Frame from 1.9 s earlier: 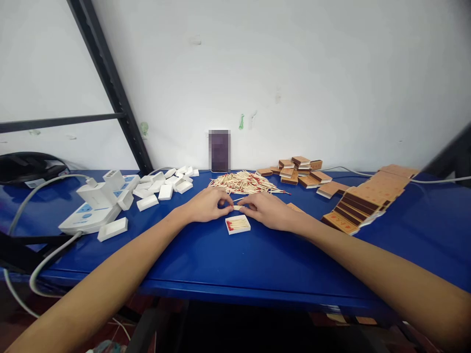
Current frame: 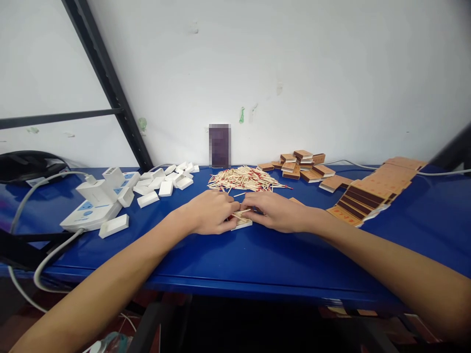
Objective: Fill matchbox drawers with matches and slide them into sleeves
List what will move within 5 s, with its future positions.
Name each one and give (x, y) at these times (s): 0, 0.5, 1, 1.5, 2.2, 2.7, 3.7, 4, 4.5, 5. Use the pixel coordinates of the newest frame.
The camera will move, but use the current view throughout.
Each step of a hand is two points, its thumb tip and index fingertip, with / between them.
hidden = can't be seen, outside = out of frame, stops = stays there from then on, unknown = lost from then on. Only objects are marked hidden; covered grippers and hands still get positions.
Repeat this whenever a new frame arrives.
single red-tipped match: hidden hidden hidden (219, 220) (213, 212) (235, 215) hidden hidden hidden hidden
small bunch of red-tipped matches: hidden hidden hidden hidden (240, 205) (238, 206) (250, 209) (239, 206) (235, 215) hidden
left hand: (236, 219)/(229, 217) (234, 221)/(225, 215) (220, 228)/(213, 229) (213, 221)/(214, 225) (205, 214)/(205, 216) (229, 214)/(229, 216) (229, 212)/(222, 214) (228, 213)/(223, 216) (231, 219)/(222, 216) (236, 227)/(231, 215)
right hand: (244, 214)/(246, 219) (247, 211)/(243, 216) (244, 213)/(243, 217) (241, 215)/(241, 219) (250, 208)/(253, 210) (244, 205)/(246, 207) (260, 213)/(263, 214) (249, 210)/(251, 212) (241, 219)/(243, 221) (244, 212)/(243, 213)

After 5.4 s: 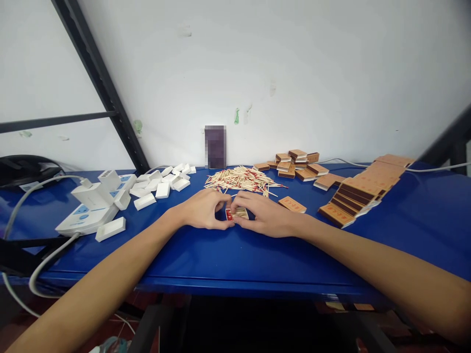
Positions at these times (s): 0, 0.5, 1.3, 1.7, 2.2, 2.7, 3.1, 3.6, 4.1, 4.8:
left hand: (234, 225)/(224, 214) (237, 227)/(227, 213) (220, 192)/(220, 196) (220, 196)/(230, 188) (223, 199)/(229, 201) (223, 204)/(230, 206) (225, 202)/(231, 203) (226, 203)/(235, 200) (226, 202)/(228, 204) (228, 203)/(228, 204)
right hand: (237, 219)/(235, 217) (239, 216)/(241, 217) (246, 222)/(240, 215) (247, 199)/(234, 195) (240, 204)/(233, 204) (245, 198)/(236, 193) (244, 198)/(238, 195) (243, 199)/(238, 201) (241, 203)/(236, 205) (244, 198)/(237, 199)

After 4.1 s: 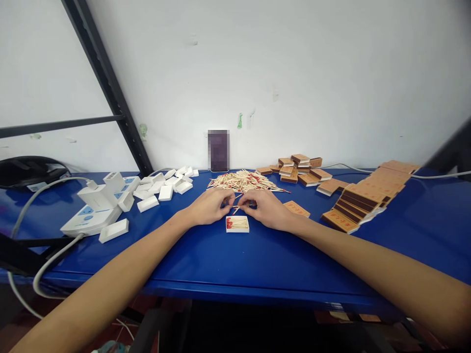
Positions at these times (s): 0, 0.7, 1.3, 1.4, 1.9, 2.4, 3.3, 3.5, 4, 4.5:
small bunch of red-tipped matches: (237, 207) (237, 205) (237, 205) (237, 206) (235, 205) (240, 205) (238, 206) (237, 209) (247, 205) (246, 205)
left hand: (228, 206)/(230, 208) (230, 206)/(230, 207) (228, 207)/(235, 206) (228, 207)/(233, 204) (227, 206)/(227, 205) (235, 205)/(229, 205) (229, 202)/(239, 204) (227, 203)/(242, 204) (229, 204)/(240, 204) (234, 206)/(247, 204)
right hand: (244, 206)/(238, 208) (246, 202)/(239, 203) (246, 204)/(236, 204) (245, 204)/(235, 205) (241, 211)/(237, 215) (243, 199)/(240, 202) (244, 206)/(240, 207) (242, 209)/(239, 212) (249, 206)/(245, 203) (252, 201)/(244, 204)

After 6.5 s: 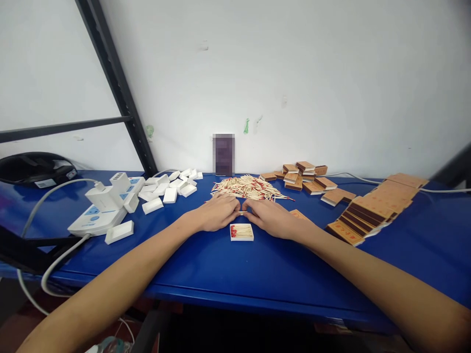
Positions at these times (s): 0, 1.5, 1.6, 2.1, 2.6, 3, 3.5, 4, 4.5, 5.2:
brown matchbox sleeve: (299, 216) (299, 216) (299, 216) (299, 216) (299, 216) (299, 216) (299, 216) (299, 216) (284, 221) (260, 230)
small bunch of red-tipped matches: (241, 213) (241, 229) (241, 229) hidden hidden hidden hidden hidden hidden hidden
left hand: (240, 213)/(235, 215) (238, 237)/(233, 227) (235, 235)/(233, 224) (228, 221)/(225, 224) (229, 222)/(226, 229) (228, 223)/(228, 230) (232, 227)/(227, 230) (220, 203)/(222, 204) (234, 213)/(235, 213) (238, 239)/(234, 229)
right hand: (246, 213)/(248, 215) (250, 233)/(251, 233) (251, 230)/(251, 230) (245, 244)/(245, 227) (245, 243)/(245, 231) (245, 243)/(244, 231) (246, 243)/(242, 231) (246, 237)/(246, 225) (262, 205)/(265, 197) (259, 240)/(248, 221)

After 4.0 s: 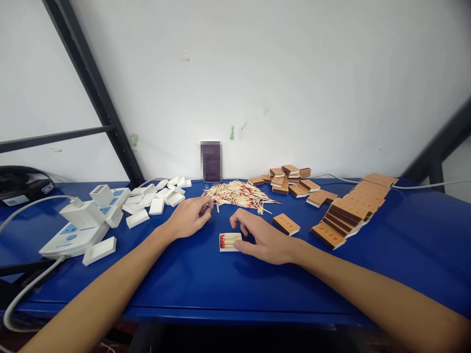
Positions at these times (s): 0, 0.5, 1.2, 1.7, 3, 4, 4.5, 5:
brown matchbox sleeve: (286, 225) (272, 230) (250, 239) (243, 235) hidden (325, 236) (325, 236) hidden
brown matchbox sleeve: (277, 173) (277, 173) (277, 173) (277, 173) (277, 173) (267, 183) (258, 192) (248, 242)
left hand: (209, 213)/(212, 214) (224, 223)/(225, 222) (228, 250)/(224, 239) (233, 250)/(231, 232) (230, 230)/(227, 235) (184, 188)/(183, 185) (224, 238)/(223, 239) (201, 209)/(201, 208)
right hand: (235, 248)/(235, 235) (251, 213)/(253, 205) (249, 249)/(238, 231) (241, 247)/(236, 233) (319, 230)/(327, 234) (274, 185)/(270, 183) (265, 197)/(263, 194) (243, 224)/(232, 218)

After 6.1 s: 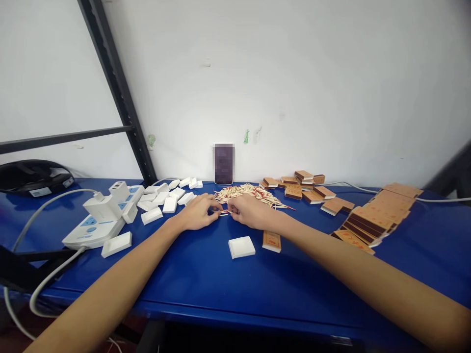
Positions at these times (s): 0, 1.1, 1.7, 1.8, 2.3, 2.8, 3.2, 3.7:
small bunch of red-tipped matches: (224, 213) (229, 220) (223, 221) (224, 222) (244, 220) (236, 220) (241, 225) (242, 224)
left hand: (220, 212)/(223, 212) (222, 220)/(219, 223) (215, 216)/(212, 220) (214, 217)/(211, 222) (227, 220)/(225, 228) (228, 219)/(229, 220) (235, 225)/(233, 221) (238, 226)/(235, 225)
right hand: (236, 214)/(234, 216) (247, 222)/(239, 224) (231, 222)/(221, 225) (232, 222)/(223, 226) (252, 222)/(246, 225) (246, 220)/(241, 222) (246, 219)/(241, 222) (254, 225)/(253, 229)

